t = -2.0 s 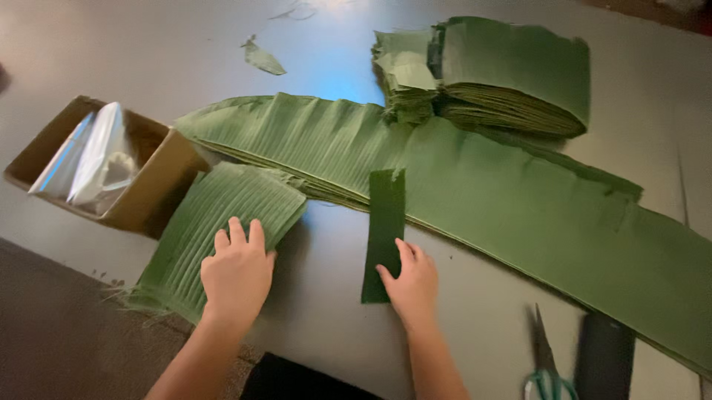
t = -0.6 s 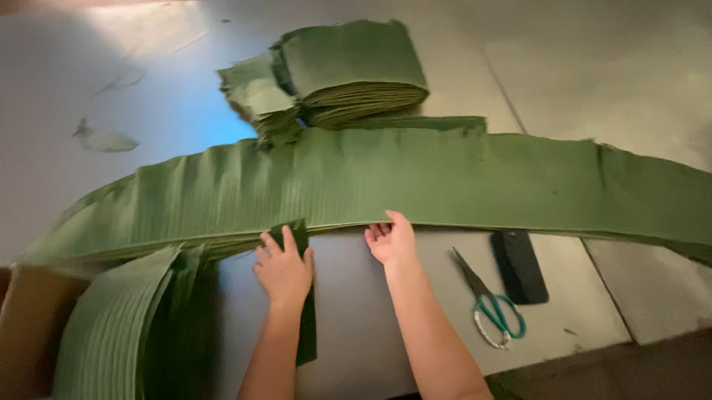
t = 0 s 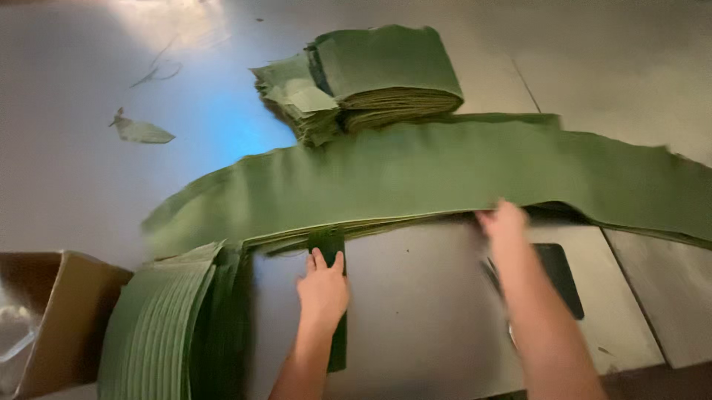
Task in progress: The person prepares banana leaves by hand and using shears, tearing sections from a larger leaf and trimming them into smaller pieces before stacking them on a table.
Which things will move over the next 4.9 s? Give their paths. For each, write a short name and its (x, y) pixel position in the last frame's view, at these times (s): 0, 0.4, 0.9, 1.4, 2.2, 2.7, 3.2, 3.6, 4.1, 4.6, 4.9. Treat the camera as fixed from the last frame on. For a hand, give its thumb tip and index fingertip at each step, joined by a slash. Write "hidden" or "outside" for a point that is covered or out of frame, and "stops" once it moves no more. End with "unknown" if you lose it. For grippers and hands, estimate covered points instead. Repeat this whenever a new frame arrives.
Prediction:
narrow dark green leaf strip: (337, 302) (344, 315) (359, 319) (349, 303) (349, 303) (354, 297) (342, 325) stops
long banana leaf: (456, 169) (481, 167) (471, 168) (478, 174) (504, 164) (497, 164) (482, 169) (482, 171) (488, 177) (513, 178) (504, 177)
stack of long banana leaves: (445, 194) (339, 182) stops
small torn leaf scrap: hidden hidden hidden hidden (296, 234) (345, 267) (354, 302) (354, 302) (354, 302) hidden hidden
small torn leaf scrap: hidden hidden hidden hidden hidden hidden hidden hidden (337, 238) (371, 285) (368, 294)
left hand: (341, 278)/(337, 252) (349, 283)/(341, 260) (369, 282)/(358, 265) (316, 229)/(325, 221) (295, 235)/(292, 227) (354, 283)/(328, 242) (334, 243)/(351, 239) (332, 244)/(339, 239) (317, 243)/(325, 235) (365, 280)/(354, 260) (360, 299)/(332, 249)
right hand: (503, 196)/(500, 196) (548, 190)/(584, 178) (328, 222)/(328, 205) (371, 197)/(376, 195) (438, 220)/(424, 229) (433, 227)/(420, 237) (371, 255)/(369, 271) (378, 247)/(373, 255) (422, 237)/(422, 251) (474, 226)/(467, 235) (423, 238)/(418, 250)

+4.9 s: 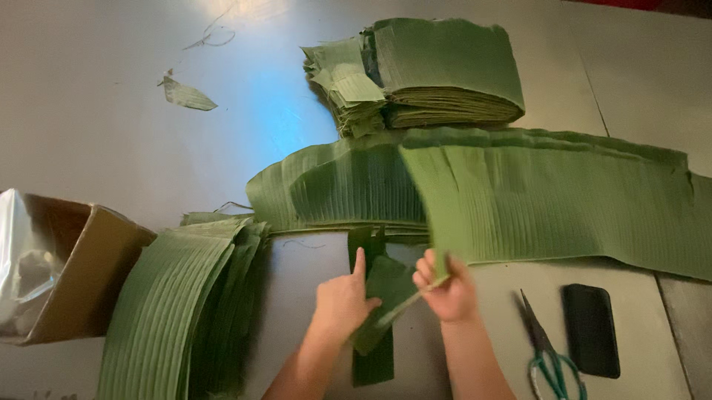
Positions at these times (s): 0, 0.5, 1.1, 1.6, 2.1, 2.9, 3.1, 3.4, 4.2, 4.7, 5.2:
narrow dark green leaf strip: (373, 358) (373, 358) (373, 358) (373, 358) (379, 333) (365, 273) (363, 271) (357, 276) (386, 294) (381, 345) (380, 357)
long banana leaf: (556, 206) (558, 210) (546, 211) (550, 207) (550, 207) (550, 207) (550, 207) (550, 207) (550, 207) (556, 207) (523, 220)
small torn leaf scrap: (384, 300) (381, 295) (375, 289) (386, 274) (378, 274) (354, 235) (350, 232) (337, 234) (369, 251) (393, 296) (362, 326)
left hand: (375, 303)/(354, 247) (373, 294)/(365, 252) (374, 271)/(352, 230) (363, 281)/(341, 230) (357, 267)/(330, 231) (343, 236)/(342, 223) (357, 247)/(367, 239) (348, 239)/(360, 243) (377, 268)/(377, 255) (377, 308)/(364, 243) (353, 239)/(351, 238)
right hand: (453, 254)/(446, 266) (460, 245)/(452, 253) (403, 272)/(409, 251) (400, 263)/(416, 228) (391, 276)/(410, 239) (382, 269)/(393, 264) (385, 269)/(385, 268) (374, 283)/(394, 293) (558, 287)/(539, 296) (458, 232)/(450, 253) (379, 287)/(369, 264)

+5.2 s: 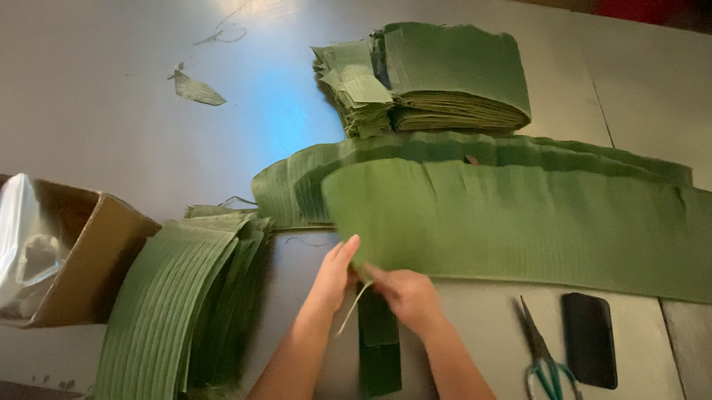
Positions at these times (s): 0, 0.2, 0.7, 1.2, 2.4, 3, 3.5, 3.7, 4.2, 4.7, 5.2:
long banana leaf: (523, 224) (515, 220) (511, 225) (528, 227) (519, 238) (510, 223) (560, 232) (544, 226) (508, 230) (495, 225) (544, 227)
bunch of rectangular leaf pieces: hidden hidden hidden (354, 245) hidden hidden (321, 226) (347, 235) stops
left hand: (354, 239)/(351, 238) (343, 239)/(348, 232) (338, 244)/(350, 239) (336, 235)/(346, 235) (348, 240)/(358, 242) (335, 236)/(340, 234) (297, 226)/(306, 218) (330, 232)/(334, 232) (348, 245)/(355, 242) (337, 240)/(344, 235) (319, 234)/(322, 229)
right hand: (378, 287)/(370, 264) (353, 306)/(354, 313) (401, 269)/(401, 269) (426, 268)/(418, 273) (360, 296)/(364, 298) (407, 263)/(404, 274) (491, 270)/(473, 285) (433, 286)/(416, 294) (347, 301)/(354, 308) (396, 269)/(394, 272) (451, 266)/(435, 270)

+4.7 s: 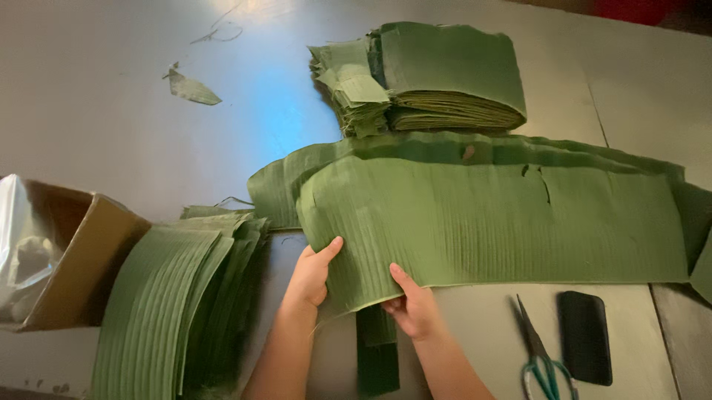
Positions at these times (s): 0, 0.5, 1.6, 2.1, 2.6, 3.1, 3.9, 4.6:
long banana leaf: (495, 224) (544, 227) (482, 224) (480, 220) (493, 211) (532, 208) (474, 216) (485, 204)
bunch of rectangular leaf pieces: (344, 235) (342, 235) hidden hidden hidden (357, 217) (354, 208) (360, 228)
left hand: (337, 239)/(344, 234) (318, 233)/(322, 228) (346, 242)/(352, 238) (344, 235)/(347, 231) (361, 209)/(361, 205) (337, 216)/(340, 215) (352, 212)/(362, 211) (355, 214)/(356, 206)
right hand: (395, 268)/(393, 271) (451, 265)/(434, 269) (366, 280)/(365, 279) (410, 248)/(409, 257) (416, 228)/(414, 226) (456, 234)/(447, 235) (354, 258)/(361, 266) (411, 230)/(413, 242)

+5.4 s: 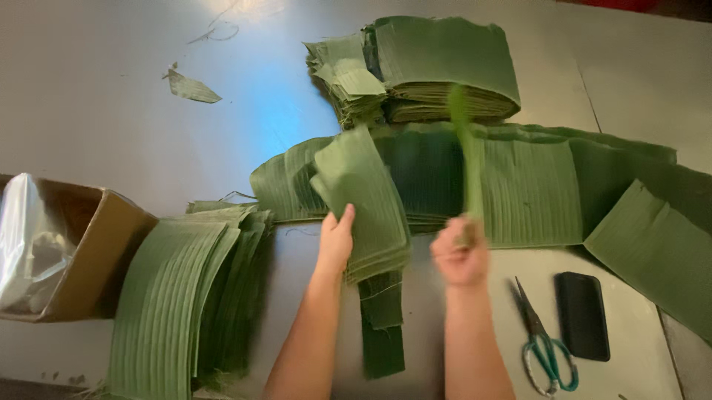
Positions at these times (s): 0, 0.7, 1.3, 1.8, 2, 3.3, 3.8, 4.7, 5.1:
teal-handled scissors: (538, 336) (538, 336) (538, 336) (538, 336) (538, 336) (545, 334) (538, 332) (587, 391) outside
long banana leaf: (523, 193) (469, 198) (482, 194) (510, 191) (466, 189) stops
bunch of rectangular leaf pieces: (364, 206) (363, 216) (362, 212) (334, 193) (360, 197) (299, 182) (394, 179) (490, 240) (483, 257)
left hand: (350, 207)/(354, 205) (355, 213)/(360, 209) (339, 208)/(344, 203) (320, 224)/(340, 217) (348, 217)/(350, 204) (356, 221)/(340, 202) (430, 235)/(428, 228) (502, 282)/(504, 270) (500, 293)/(493, 278)
right hand: (479, 219)/(470, 238) (392, 228)/(390, 234) (444, 217)/(435, 226) (497, 213)/(474, 221) (440, 221)/(402, 215) (553, 347)/(563, 331) (541, 357)/(562, 336) outside outside

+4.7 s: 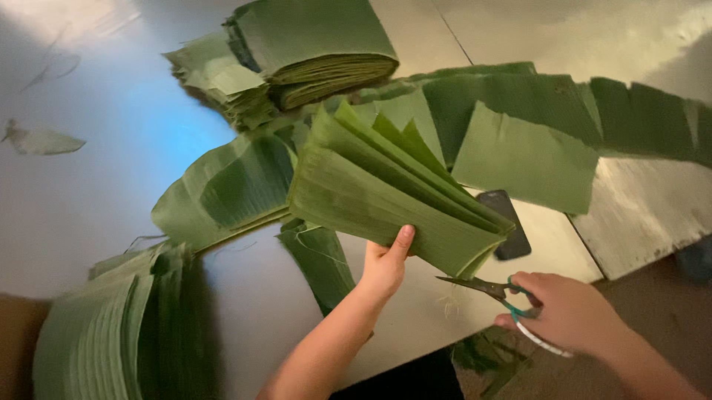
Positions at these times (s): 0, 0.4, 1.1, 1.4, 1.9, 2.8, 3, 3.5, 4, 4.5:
teal-handled scissors: (501, 294) (527, 308) (439, 240) stops
long banana leaf: (406, 120) (406, 120) (406, 120) (406, 120) (406, 120) (406, 120) (406, 120) (406, 120) (348, 150) (346, 152)
bunch of rectangular leaf pieces: (389, 194) (390, 211) (238, 186) (116, 282) (72, 395) (69, 385) stops
left hand: (406, 230)/(408, 218) (411, 240)/(404, 228) (277, 258)/(252, 233) (166, 379)/(101, 348) outside (316, 307)/(294, 263) (333, 317)/(324, 271) (308, 213)/(279, 189) (311, 181)/(302, 194) (299, 177)/(299, 178)
right hand: (497, 321)/(523, 303) (515, 330)/(544, 319) (443, 254)/(454, 238) (441, 246)/(453, 236) (440, 251)/(456, 239) (374, 307)/(362, 278) (440, 350)/(421, 335) (389, 290)/(387, 272) (347, 257)/(336, 253) (399, 301)/(390, 296)

